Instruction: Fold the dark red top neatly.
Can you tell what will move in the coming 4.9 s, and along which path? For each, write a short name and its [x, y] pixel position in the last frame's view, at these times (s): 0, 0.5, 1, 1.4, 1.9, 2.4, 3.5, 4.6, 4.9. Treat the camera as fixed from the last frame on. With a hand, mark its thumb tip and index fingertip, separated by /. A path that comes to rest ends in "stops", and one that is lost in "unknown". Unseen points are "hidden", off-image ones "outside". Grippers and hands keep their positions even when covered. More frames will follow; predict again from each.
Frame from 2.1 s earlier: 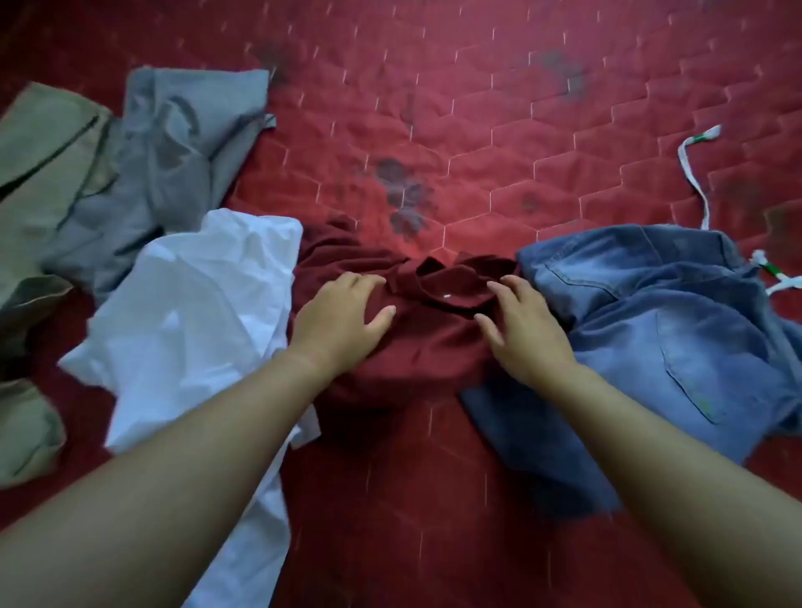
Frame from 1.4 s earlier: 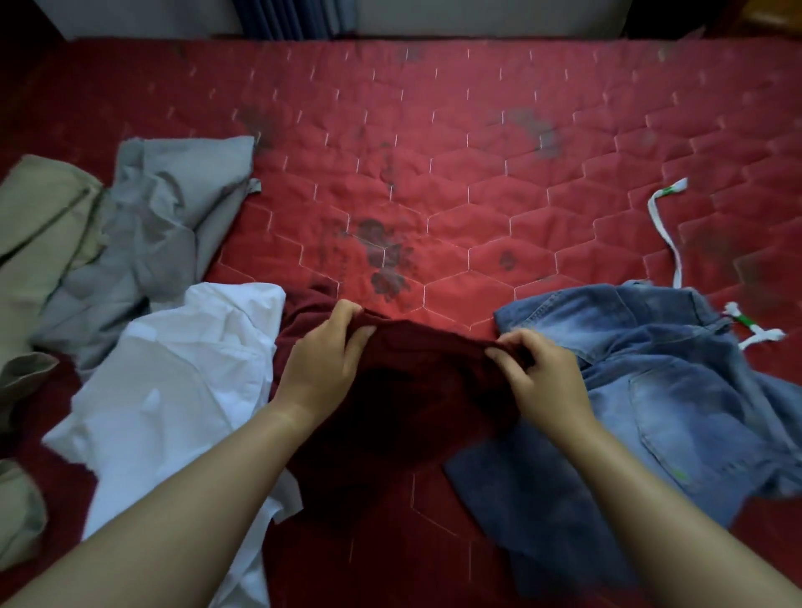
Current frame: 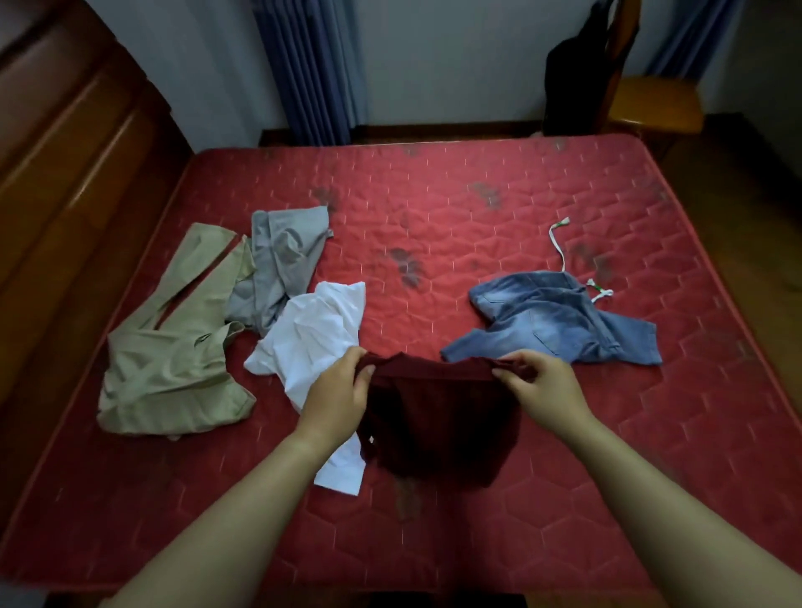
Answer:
dark red collared shirt: [441, 416] [418, 343] [479, 385] [420, 428] [432, 416] [441, 417] [396, 428] [379, 280] [437, 234]
left hand: [371, 364]/[375, 365] [350, 244]/[356, 241] [397, 190]/[407, 175] [361, 355]/[370, 348] [374, 398]/[359, 387] [432, 403]/[422, 394] [295, 465]/[291, 455] [186, 165]/[187, 141] [218, 53]/[253, 25]
right hand: [494, 374]/[493, 367] [531, 251]/[532, 249] [679, 244]/[714, 220] [463, 396]/[471, 392] [451, 397]/[452, 384] [463, 393]/[460, 377] [350, 403]/[337, 388] [409, 137]/[437, 115] [501, 69]/[512, 57]

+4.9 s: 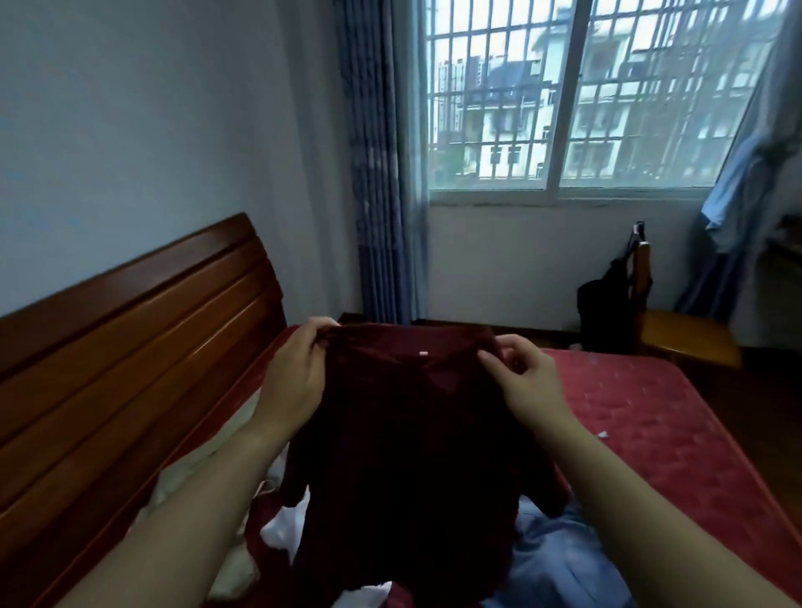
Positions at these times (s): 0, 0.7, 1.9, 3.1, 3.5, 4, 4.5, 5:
dark red collared shirt: [414, 458] [419, 473] [473, 514] outside outside [450, 602] stops
blue denim shorts: [558, 562] [558, 562] [558, 562] [558, 562] [558, 562] [558, 562] [609, 577] [644, 582]
left hand: [325, 337]/[345, 328] [409, 348]/[410, 353] [447, 444]/[451, 454] outside [382, 600]/[385, 607] [434, 565]/[430, 542] [472, 591]/[469, 559] [486, 597]/[483, 569]
right hand: [479, 353]/[482, 350] [484, 361]/[488, 360] [498, 352]/[505, 343] outside [501, 497]/[504, 497] [479, 543]/[490, 526] [516, 575]/[520, 555] [535, 593]/[536, 569]

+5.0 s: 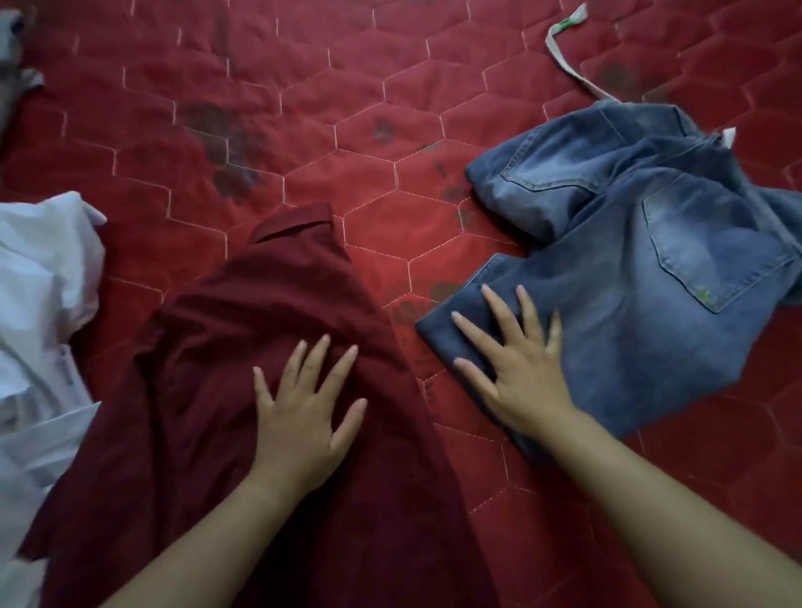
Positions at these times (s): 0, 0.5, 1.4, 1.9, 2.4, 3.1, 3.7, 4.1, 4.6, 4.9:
dark red collared shirt: [276, 432] [300, 422] [345, 366] [345, 366] [345, 366] [345, 366] [345, 366] [345, 366] [345, 366] [349, 343]
white shirt: [40, 351] [40, 351] [40, 351] [40, 351] [40, 351] [40, 351] [40, 351] outside outside outside
blue denim shorts: [633, 263] [565, 286] stops
left hand: [361, 400]/[351, 347] [215, 316]/[198, 285] [234, 218]/[191, 148] [256, 495]/[255, 437] outside/[179, 588] outside/[203, 549] [185, 345]/[158, 300] [124, 340]/[119, 304] [175, 353]/[159, 306] [104, 300]/[110, 303]
right hand: [460, 357]/[459, 312] [325, 290]/[352, 255] [336, 159]/[381, 98] [351, 427]/[357, 372] outside/[449, 547] [394, 565]/[422, 508] [270, 359]/[284, 312] [263, 355]/[277, 310] [207, 339]/[224, 298] [228, 340]/[238, 300]

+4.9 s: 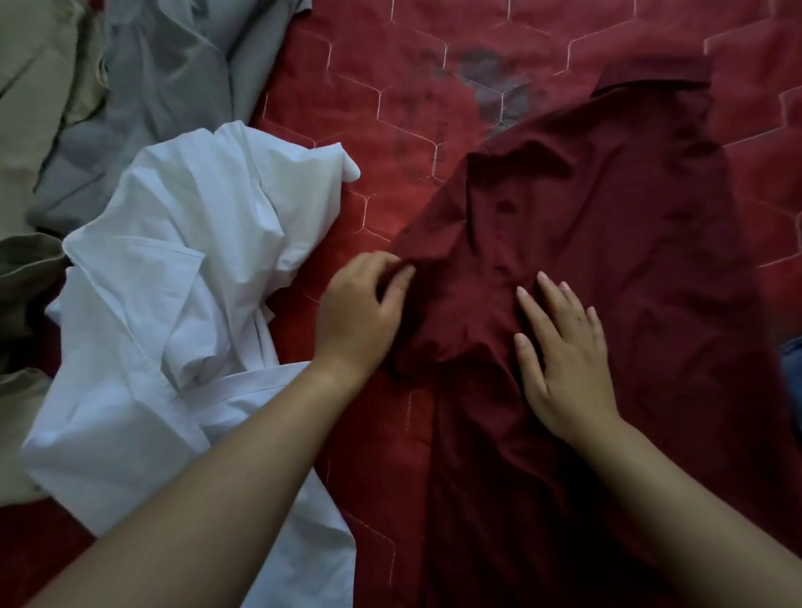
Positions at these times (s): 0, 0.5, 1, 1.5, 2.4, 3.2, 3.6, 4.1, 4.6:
dark red collared shirt: [595, 351] [579, 350] [554, 383] [534, 359] [534, 359] [558, 292] [561, 297] [601, 311] [650, 287]
left hand: [408, 263]/[402, 265] [402, 282]/[378, 253] [578, 261]/[554, 215] [575, 361]/[563, 310] outside/[506, 604] [556, 332]/[522, 258] [633, 475]/[603, 411] [516, 304]/[526, 269] [553, 282]/[528, 222]
right hand: [520, 332]/[520, 286] [578, 348]/[599, 302] [701, 414]/[735, 355] [630, 338]/[637, 287] outside [797, 329]/outside [779, 378]/outside [801, 334]/[795, 301] [774, 266]/outside

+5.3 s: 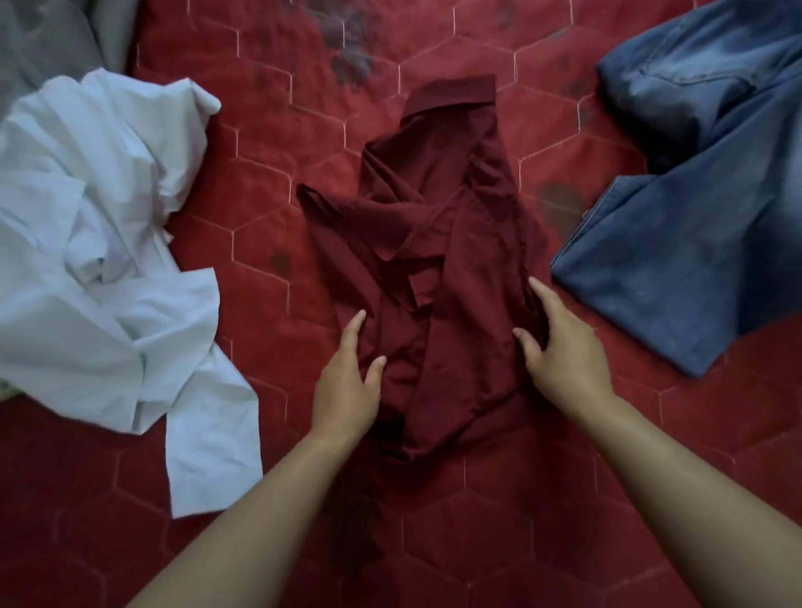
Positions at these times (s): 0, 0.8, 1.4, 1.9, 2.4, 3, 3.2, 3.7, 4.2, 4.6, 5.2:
dark red collared shirt: [436, 282] [454, 343] [450, 310] [455, 317] [454, 304] [459, 324] [448, 308] [450, 323] [444, 306] stops
left hand: [383, 356]/[363, 308] [355, 272]/[353, 258] [407, 254]/[399, 233] [426, 195]/[438, 184] [546, 387]/[535, 354] [460, 278]/[456, 271] [336, 206]/[333, 201] [356, 233]/[328, 207] [413, 241]/[402, 188] [413, 362]/[418, 320] [397, 470]/[403, 440]
right hand: [515, 327]/[530, 274] [485, 226]/[487, 206] [532, 215]/[557, 187] [557, 316]/[585, 286] [596, 388]/[601, 347] [576, 358]/[592, 312] [500, 295]/[517, 249] [496, 200]/[521, 160] [466, 229]/[473, 187] [506, 337]/[508, 296] [493, 472]/[492, 433]

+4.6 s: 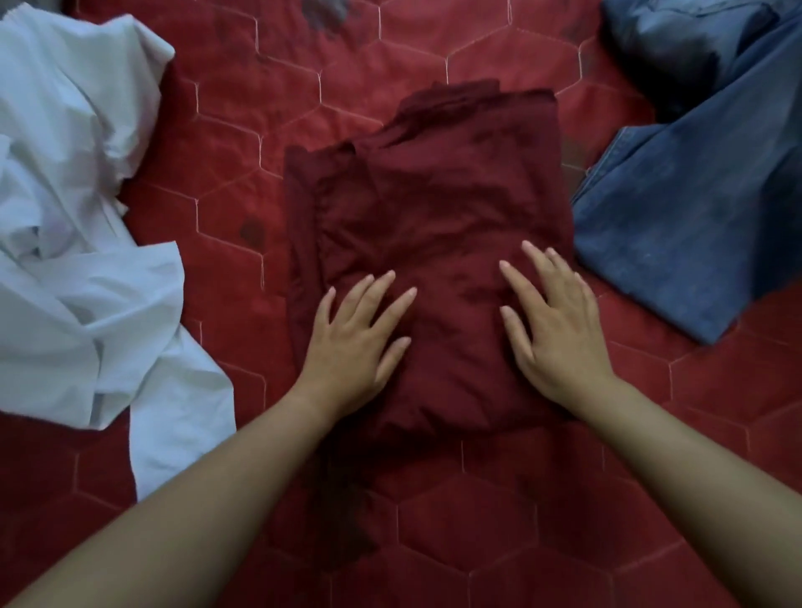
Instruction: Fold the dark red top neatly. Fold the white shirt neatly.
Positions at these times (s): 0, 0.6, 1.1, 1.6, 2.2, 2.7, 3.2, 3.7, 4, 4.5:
dark red collared shirt: [432, 270] [432, 270] [435, 301] [433, 332] [437, 305] stops
white shirt: [81, 244] [81, 244] [81, 244] [81, 244] [81, 244] [81, 244] [81, 244] [81, 244] [96, 252] [178, 272]
left hand: [403, 339]/[408, 292] [389, 457]/[395, 424] [351, 455]/[361, 437] [310, 275]/[314, 262] [413, 316]/[410, 268] [410, 326]/[390, 268] [127, 350]/[109, 294] outside outside [23, 160]/[6, 115]
right hand: [505, 307]/[506, 262] [494, 454]/[492, 412] [532, 427]/[525, 417] [519, 252]/[530, 237] [449, 297]/[452, 248] [446, 306]/[453, 251] [211, 341]/[255, 270] outside [89, 280]/[82, 232] [71, 164]/[104, 87]

